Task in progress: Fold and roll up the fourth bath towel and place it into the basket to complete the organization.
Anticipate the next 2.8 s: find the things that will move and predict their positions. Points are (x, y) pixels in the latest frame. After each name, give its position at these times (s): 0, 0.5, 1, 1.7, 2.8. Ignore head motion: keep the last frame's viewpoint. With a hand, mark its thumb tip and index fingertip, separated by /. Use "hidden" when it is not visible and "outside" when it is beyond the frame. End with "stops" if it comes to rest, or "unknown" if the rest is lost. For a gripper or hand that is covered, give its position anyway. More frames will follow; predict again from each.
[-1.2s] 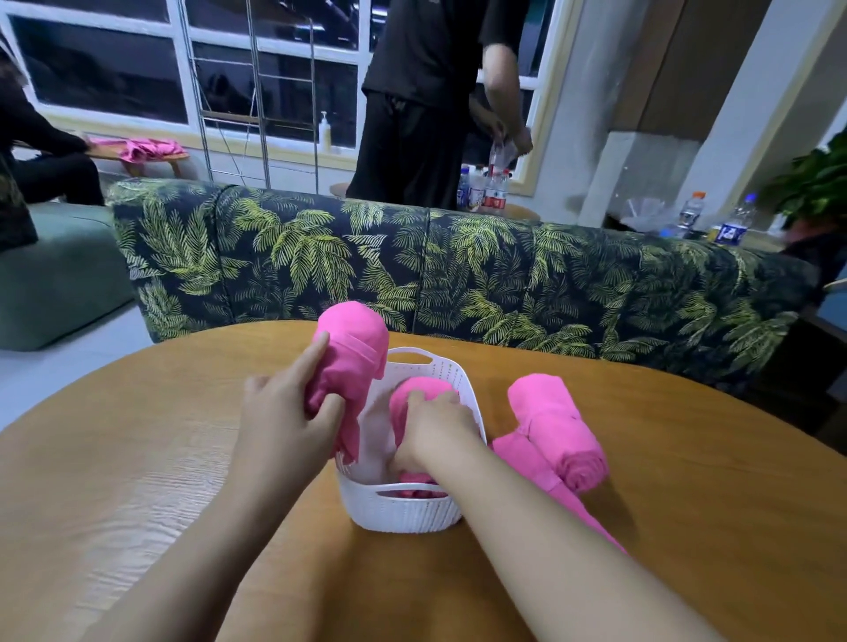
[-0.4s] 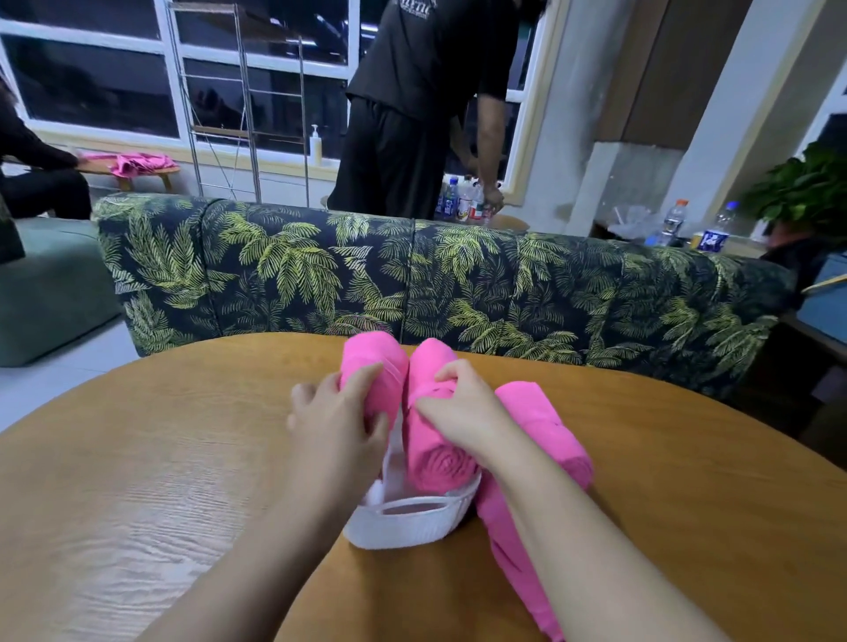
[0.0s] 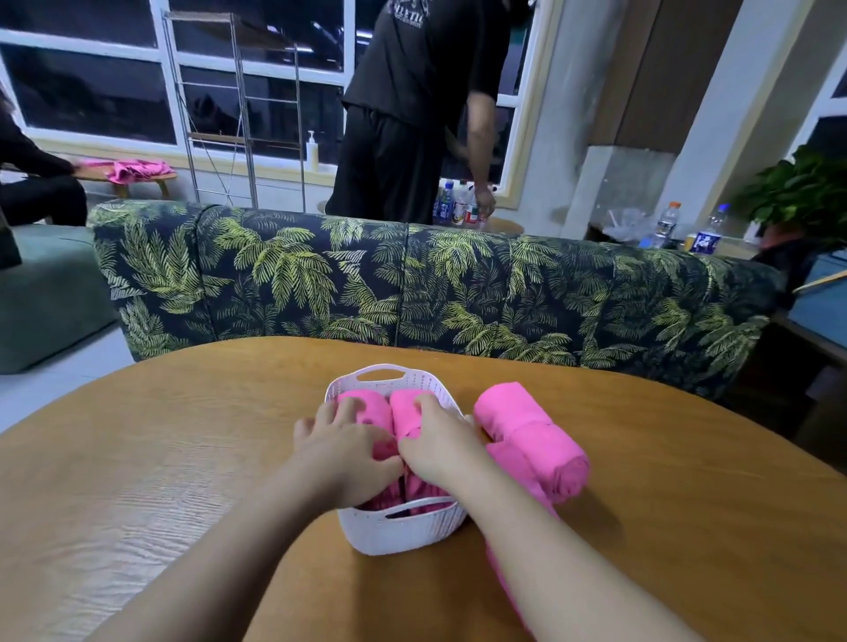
rolled pink towel: (519, 503) (519, 503) (603, 596) outside (351, 468)
rolled pink towel: (533, 438) (533, 438) (531, 437) (597, 456) (430, 426)
left hand: (405, 449)/(399, 436) (398, 442)/(392, 418) (550, 562)/(545, 558) (558, 555)/(587, 498) (387, 418)/(389, 396)
right hand: (410, 437)/(419, 400) (403, 424)/(401, 435) (532, 467)/(552, 427) (595, 487)/(611, 435) (393, 410)/(449, 370)

